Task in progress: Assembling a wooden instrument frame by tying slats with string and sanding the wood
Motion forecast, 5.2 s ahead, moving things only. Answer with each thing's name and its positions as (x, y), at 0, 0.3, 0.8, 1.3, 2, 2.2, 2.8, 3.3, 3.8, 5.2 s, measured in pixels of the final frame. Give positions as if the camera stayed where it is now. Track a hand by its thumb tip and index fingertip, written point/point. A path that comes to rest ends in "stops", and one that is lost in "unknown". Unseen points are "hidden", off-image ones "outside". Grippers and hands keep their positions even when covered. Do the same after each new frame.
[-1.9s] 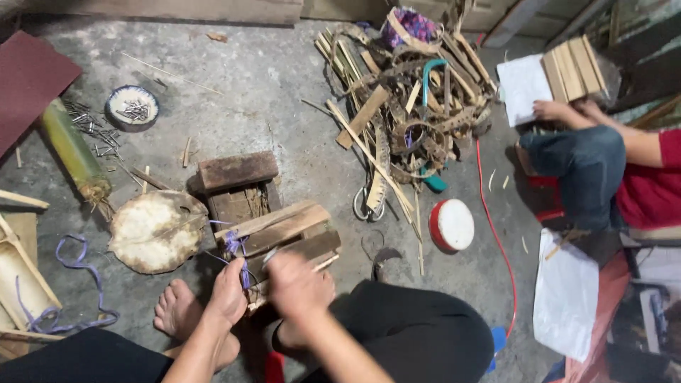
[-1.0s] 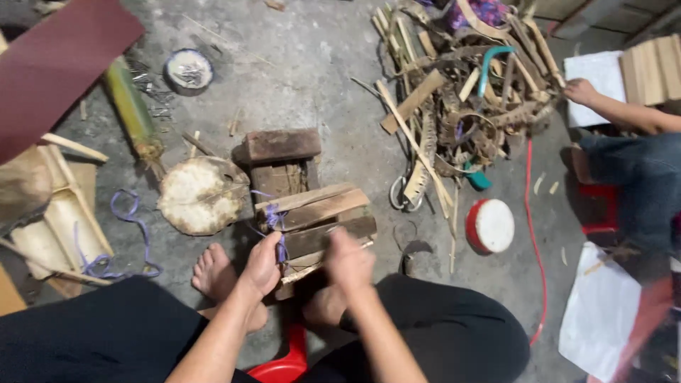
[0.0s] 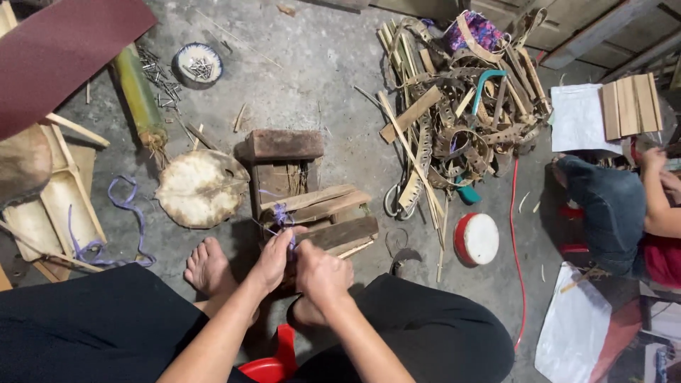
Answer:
left hand: (289, 230)/(305, 228) (291, 232)/(309, 230) (286, 229)/(298, 226) (271, 213)/(279, 220) (282, 229)/(286, 224) (285, 228)/(291, 219) (285, 227)/(292, 222) (282, 228)/(291, 219) (284, 226)/(295, 226) (295, 223)/(304, 219)
right hand: (308, 254)/(309, 253) (310, 250)/(308, 248) (373, 221)/(374, 220) (357, 197)/(359, 203) (369, 208)/(366, 208) (308, 223)/(309, 223) (331, 212)/(329, 213) (319, 218)/(316, 217) (316, 228)/(311, 227) (313, 231)/(311, 230)

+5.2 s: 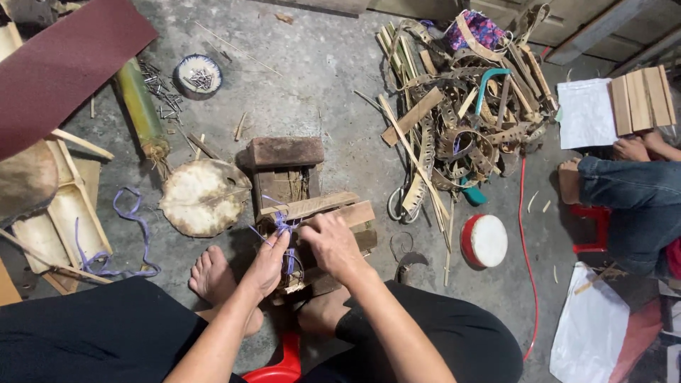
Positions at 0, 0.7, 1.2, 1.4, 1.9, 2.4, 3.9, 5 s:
wooden slats tied with purple string: (312, 230) (312, 233) (318, 232) (317, 240) (317, 239) (318, 236) (312, 261) (282, 228)
small brown sandpaper piece: hidden hidden hidden hidden hidden hidden (314, 283) (325, 208)
left hand: (292, 231)/(301, 226) (290, 232)/(300, 229) (294, 232)/(302, 227) (296, 237)/(304, 237) (294, 234)/(302, 238) (288, 234)/(291, 225) (301, 294)/(296, 285) (239, 214)/(243, 219)
right hand: (309, 238)/(308, 237) (320, 234)/(318, 237) (307, 241)/(307, 243) (358, 216)/(356, 211) (354, 219)/(351, 210) (369, 209)/(367, 208) (314, 256)/(321, 261) (325, 215)/(323, 218)

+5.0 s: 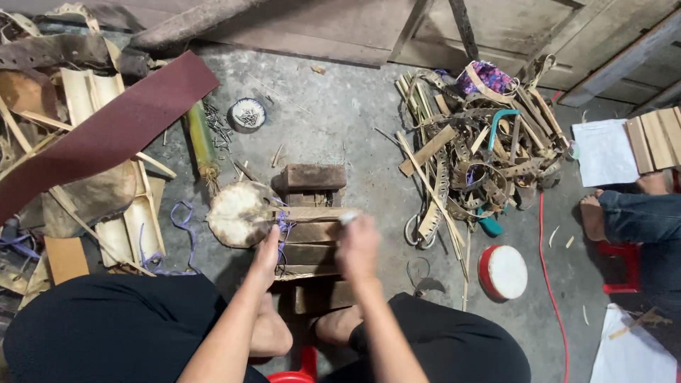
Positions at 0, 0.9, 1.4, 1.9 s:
wooden slats tied with purple string: (309, 242) (321, 241) (323, 252) (317, 252)
small brown sandpaper piece: (347, 220) (364, 272) (362, 272) (354, 249)
left hand: (273, 225)/(275, 232) (284, 227)/(289, 235) (292, 246)/(294, 242) (288, 252)/(287, 260)
right hand: (347, 227)/(345, 229) (361, 272)/(367, 269) (379, 266)/(384, 260) (377, 252)/(374, 248)

